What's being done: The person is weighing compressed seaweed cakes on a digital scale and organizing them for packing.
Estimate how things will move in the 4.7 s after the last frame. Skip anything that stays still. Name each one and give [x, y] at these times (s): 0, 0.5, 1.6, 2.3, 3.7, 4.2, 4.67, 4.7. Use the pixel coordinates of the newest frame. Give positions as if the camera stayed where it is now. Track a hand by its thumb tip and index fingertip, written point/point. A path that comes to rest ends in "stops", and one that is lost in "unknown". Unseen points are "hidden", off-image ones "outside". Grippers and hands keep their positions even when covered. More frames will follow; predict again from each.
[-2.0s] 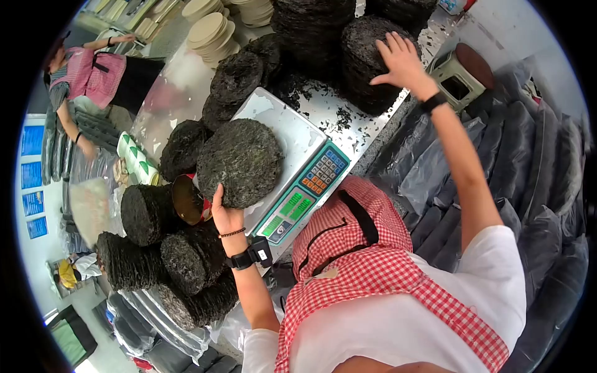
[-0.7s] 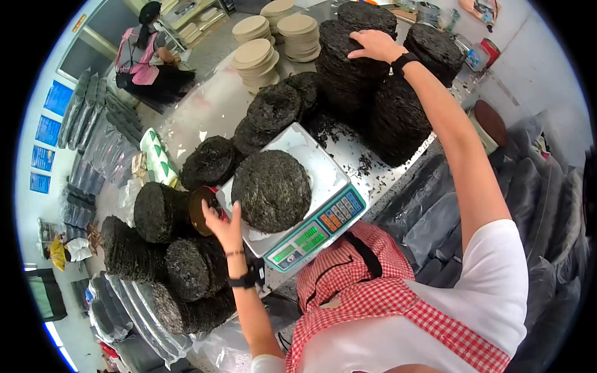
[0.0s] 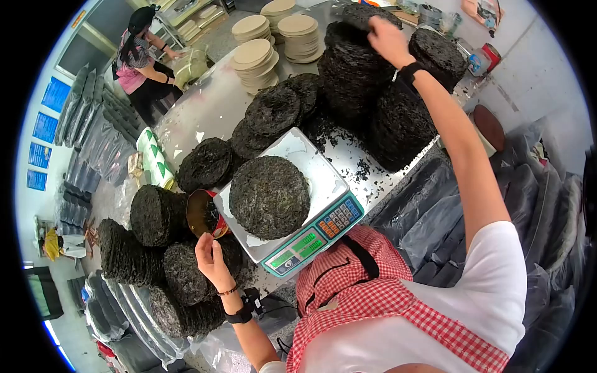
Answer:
round seaweed cakes: [269, 198] [269, 198] [269, 198] [269, 198] [232, 155] [223, 160] stops
round seaweed cake: [367, 19] outside [313, 126] [264, 209] [223, 147] stops
left hand: [214, 240]/[204, 231] [186, 274]/[179, 266] [265, 194]/[255, 176] [232, 232]/[211, 216] [210, 316]/[195, 319] [196, 267]/[181, 264] [200, 268]/[186, 266] [200, 268]/[186, 266]
right hand: [371, 28]/[373, 23] outside [316, 125]/[316, 127] [348, 199]/[351, 183] [225, 139]/[229, 126] [235, 156]/[224, 155] [237, 158]/[234, 155] [238, 159]/[236, 155]

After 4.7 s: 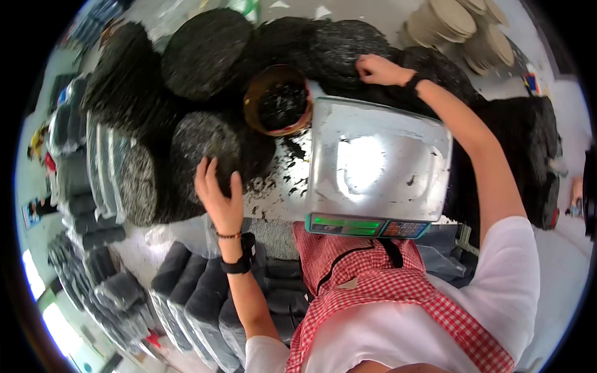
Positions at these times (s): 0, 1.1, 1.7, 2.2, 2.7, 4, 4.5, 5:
round seaweed cake: [206, 156] [213, 152] [315, 63] [356, 93] [373, 148] [407, 169] [389, 160] [389, 160]
round seaweed cake: hidden hidden [208, 147] [231, 153] [396, 140] [426, 208] hidden hidden
left hand: [234, 172]/[215, 157] [243, 218]/[219, 230] [236, 187]/[192, 159] [229, 165]/[215, 154] [338, 205]/[344, 172] [405, 230]/[438, 220] [393, 222]/[410, 191] [280, 231]/[261, 208]
right hand: [365, 77]/[366, 72] [227, 185]/[212, 157] [351, 91]/[344, 72] [409, 142]/[399, 126] [429, 202]/[412, 190] [443, 216]/[443, 212] [442, 212]/[447, 196] [464, 194]/[462, 182]

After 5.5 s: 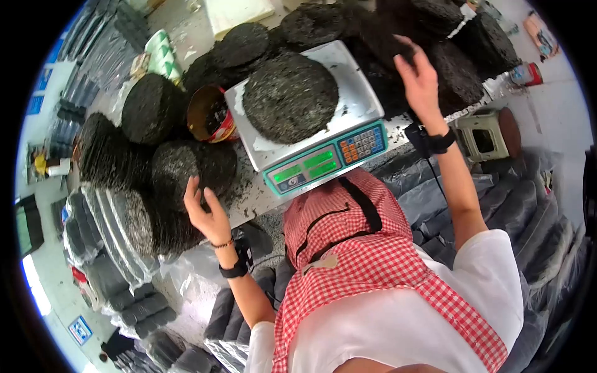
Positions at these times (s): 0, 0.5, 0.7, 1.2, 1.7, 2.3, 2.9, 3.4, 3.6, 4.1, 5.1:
round seaweed cake: [381, 35] [286, 100] [286, 100] [289, 95] [291, 99] [288, 99] [288, 99] [360, 81] [320, 32] [275, 37] [275, 37]
left hand: [206, 187]/[191, 175] [193, 175]/[179, 164] [207, 145]/[194, 129] [293, 90]/[277, 69] [297, 90]/[292, 72] [201, 138]/[190, 116] [237, 131]/[232, 109] [353, 114]/[348, 89] [311, 102]/[303, 79] [225, 213]/[213, 206] [247, 188]/[245, 179]
right hand: [395, 58]/[392, 41] [358, 100]/[355, 78] [350, 90]/[346, 70] [304, 70]/[315, 60] [307, 71]/[313, 69] [410, 93]/[416, 85] [373, 113]/[378, 96] [389, 83]/[386, 77] [351, 25]/[349, 23] [285, 23]/[300, 15] [364, 86]/[363, 77]

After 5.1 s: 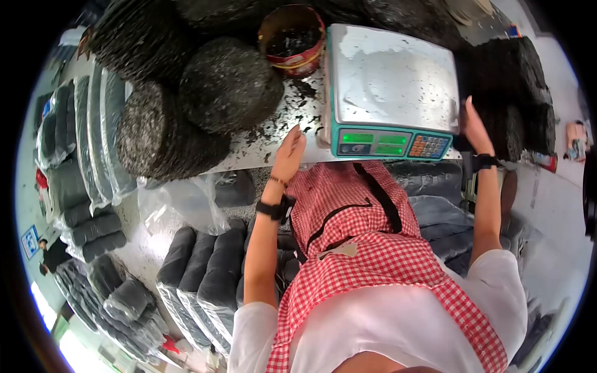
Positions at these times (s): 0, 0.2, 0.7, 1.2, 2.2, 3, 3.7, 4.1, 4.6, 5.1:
digital scale: [392, 93] [392, 97] [386, 108] stops
round seaweed cake: [222, 84] [222, 84] [222, 84] [222, 84] [324, 22] [400, 89] [367, 53] [323, 67] [423, 77] [417, 96]
round seaweed cake: hidden hidden hidden hidden [195, 70] [410, 93] [388, 50] [338, 73] [440, 88] hidden
thin seaweed sheet: [457, 115] [457, 115] [457, 115] [457, 115] [457, 115] [457, 115] [457, 115] [457, 117] [427, 102] hidden
left hand: [303, 134]/[298, 123] [319, 100]/[327, 102] [318, 119]/[327, 121] [273, 157]/[272, 149] [200, 105]/[185, 92] [383, 114]/[377, 98] [366, 77]/[358, 66] [323, 105]/[313, 89] [412, 120]/[448, 98] [358, 107]/[332, 58]
right hand: [458, 102]/[453, 92] [447, 121]/[439, 114] [441, 131]/[429, 131] [263, 116]/[215, 90] [387, 17]/[367, 11] [460, 116]/[453, 100] [521, 148]/[529, 141] [471, 134]/[476, 123] [455, 102]/[462, 93] [484, 161]/[485, 151]

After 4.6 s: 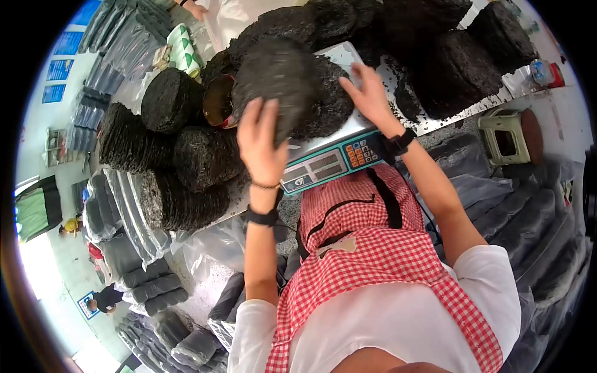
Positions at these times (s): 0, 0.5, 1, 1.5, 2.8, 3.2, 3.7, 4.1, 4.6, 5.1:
round seaweed cake: [275, 89] [300, 102] [300, 102] [300, 102] [300, 102] [300, 102] [300, 102] [300, 102] [300, 102] [296, 107]
torn seaweed piece: [407, 98] [407, 98] [405, 95] [404, 92] [279, 91] [299, 86] stops
left hand: [276, 131]/[273, 98] [242, 144]/[208, 125] [273, 104]/[252, 84] [296, 112]/[279, 90] [244, 137]/[231, 122] [238, 191]/[224, 183] [260, 185]/[245, 176] [250, 194]/[235, 183] [236, 196]/[224, 184] [271, 134]/[249, 121]
right hand: [343, 79]/[353, 64] [429, 114]/[429, 103] [368, 99]/[375, 82] [401, 98]/[411, 87] [308, 116]/[285, 79] [359, 51]/[360, 43] [366, 88]/[361, 78] [386, 91]/[388, 89] [339, 48]/[341, 40] [334, 90]/[341, 76]

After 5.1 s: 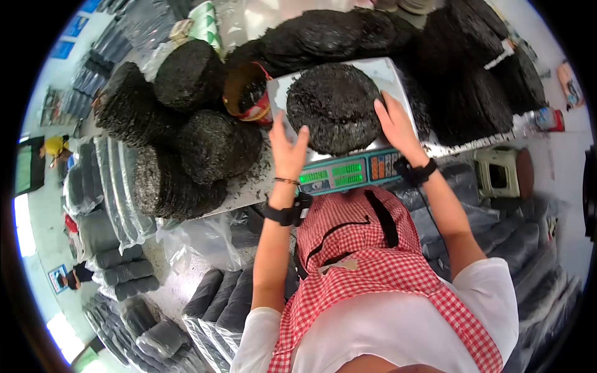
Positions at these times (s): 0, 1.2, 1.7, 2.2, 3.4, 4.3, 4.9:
round seaweed cake: [335, 109] outside [374, 26] [365, 21] stops
round seaweed cakes: [209, 145] [209, 145] [209, 145] [209, 145] [253, 88] [227, 168] [222, 160]
left hand: [304, 131]/[282, 112] [238, 159]/[221, 133] [239, 158]/[222, 132] [210, 167]/[193, 177] [213, 163]/[203, 144] [215, 200]/[208, 180] [203, 188]/[204, 174]
right hand: [379, 101]/[384, 90] [422, 9]/[422, 10] [391, 30]/[392, 33] [405, 23]/[398, 21] [257, 78]/[257, 78] [220, 162]/[211, 142] [243, 125]/[207, 110]

